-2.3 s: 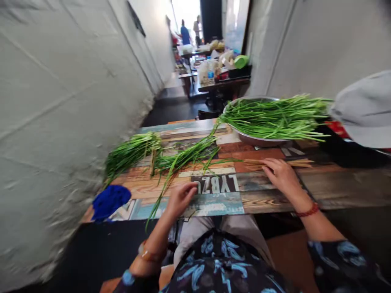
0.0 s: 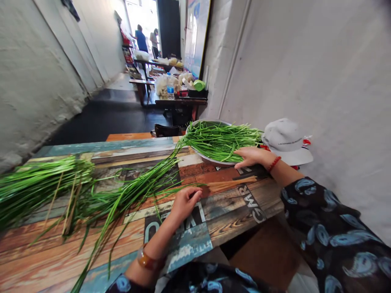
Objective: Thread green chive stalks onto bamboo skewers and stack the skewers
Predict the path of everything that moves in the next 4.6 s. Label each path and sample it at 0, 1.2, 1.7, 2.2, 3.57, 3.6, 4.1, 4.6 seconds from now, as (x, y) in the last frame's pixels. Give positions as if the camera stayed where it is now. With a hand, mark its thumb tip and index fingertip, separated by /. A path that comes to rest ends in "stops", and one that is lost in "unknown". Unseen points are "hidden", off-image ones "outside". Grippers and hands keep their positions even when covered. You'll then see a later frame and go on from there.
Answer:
bunch of loose green chives: hidden hidden (215, 148) (211, 147) (227, 146) (228, 146) (224, 146) (230, 146)

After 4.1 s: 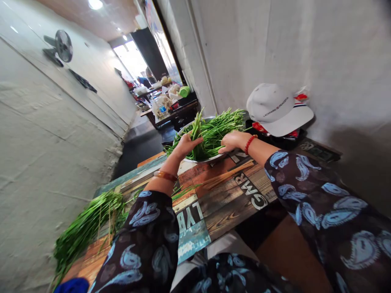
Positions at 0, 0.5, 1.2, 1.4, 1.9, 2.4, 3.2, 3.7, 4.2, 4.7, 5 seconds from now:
bunch of loose green chives: (198, 147) (205, 145) (194, 146) (198, 145) (184, 141) (144, 114) (108, 112) (106, 141) (148, 192) (131, 181) (114, 173)
left hand: (206, 140)/(204, 136) (217, 151)/(216, 141) (201, 140)/(201, 140) (207, 145)/(207, 141) (190, 132)/(189, 131) (136, 91)/(132, 92) (98, 81)/(96, 87) unknown
right hand: (219, 152)/(225, 149) (217, 141)/(213, 140) (221, 151)/(217, 154) (216, 142)/(212, 142) (205, 150)/(198, 134) (209, 154)/(207, 154) (135, 128)/(137, 125) (115, 136)/(114, 136) (174, 176)/(175, 176) (179, 171)/(180, 172) (188, 167)/(189, 169)

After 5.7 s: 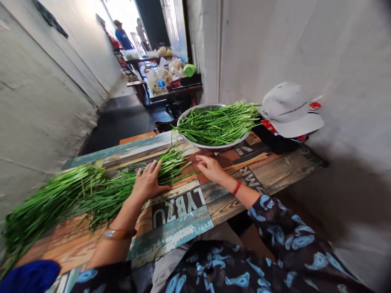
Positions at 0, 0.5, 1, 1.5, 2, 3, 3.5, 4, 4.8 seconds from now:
bunch of loose green chives: (136, 182) (143, 185) (152, 182) stops
bundle of bamboo skewers: (244, 164) (244, 167) (244, 165) (236, 168) (234, 171) stops
single green chive stalk: hidden hidden hidden hidden hidden (77, 233) (13, 212) hidden hidden
left hand: (167, 185)/(161, 161) (165, 193)/(161, 164) (164, 173)/(170, 159) (150, 217)/(151, 202) (169, 262)/(171, 270) (72, 241)/(80, 236) outside unknown
right hand: (199, 166)/(194, 159) (239, 172)/(233, 161) (239, 166)/(235, 162) (231, 170)/(227, 163) (231, 189)/(227, 182) (231, 187)/(229, 181) (230, 187)/(227, 181) (229, 185)/(225, 180) (230, 172)/(225, 166)

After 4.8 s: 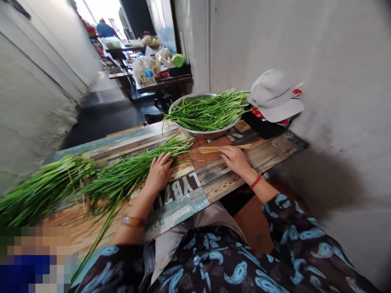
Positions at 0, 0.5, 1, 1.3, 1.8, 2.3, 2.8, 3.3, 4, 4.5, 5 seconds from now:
single bamboo skewer: hidden hidden hidden hidden (190, 161) (185, 153) (190, 166) (195, 178) (194, 188) (192, 188) (185, 190)
left hand: (173, 167)/(176, 161) (190, 161)/(191, 159) (194, 168)/(194, 167) (197, 169)/(198, 169) (176, 159)/(179, 160) (169, 158)/(172, 159) (172, 157)/(175, 161) (144, 159)/(143, 151) unknown
right hand: (223, 155)/(218, 150) (206, 157)/(202, 156) (204, 168)/(200, 165) (205, 169)/(203, 167) (220, 157)/(221, 155) (203, 158)/(197, 146) (180, 171)/(179, 167) (177, 162)/(178, 164) (173, 177)/(173, 173) (173, 176)/(171, 174) (169, 174)/(167, 173)

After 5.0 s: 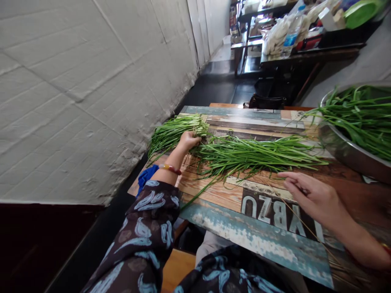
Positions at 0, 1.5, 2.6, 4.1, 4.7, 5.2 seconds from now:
skewer threaded with chives: hidden (174, 133) (175, 135) (153, 176) (277, 209) (285, 207)
right hand: (286, 183)/(278, 176) (196, 138)/(198, 141) (198, 136)/(199, 139) (198, 154)/(210, 148) (311, 192)/(311, 193) (312, 194)/(309, 195)

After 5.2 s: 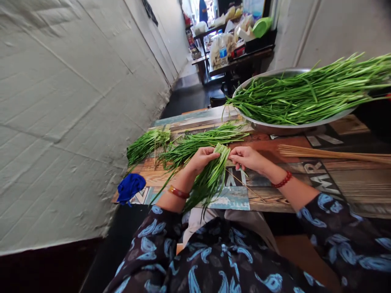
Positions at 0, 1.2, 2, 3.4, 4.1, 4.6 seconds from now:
skewer threaded with chives: (212, 173) (212, 176) (216, 173) (216, 162) stops
left hand: (222, 156)/(222, 158) (194, 151)/(195, 152) (221, 144)/(221, 143) (215, 139)/(216, 141) stops
right hand: (227, 159)/(229, 161) (232, 161)/(236, 164) (237, 161)/(239, 166) (236, 155)/(236, 159) stops

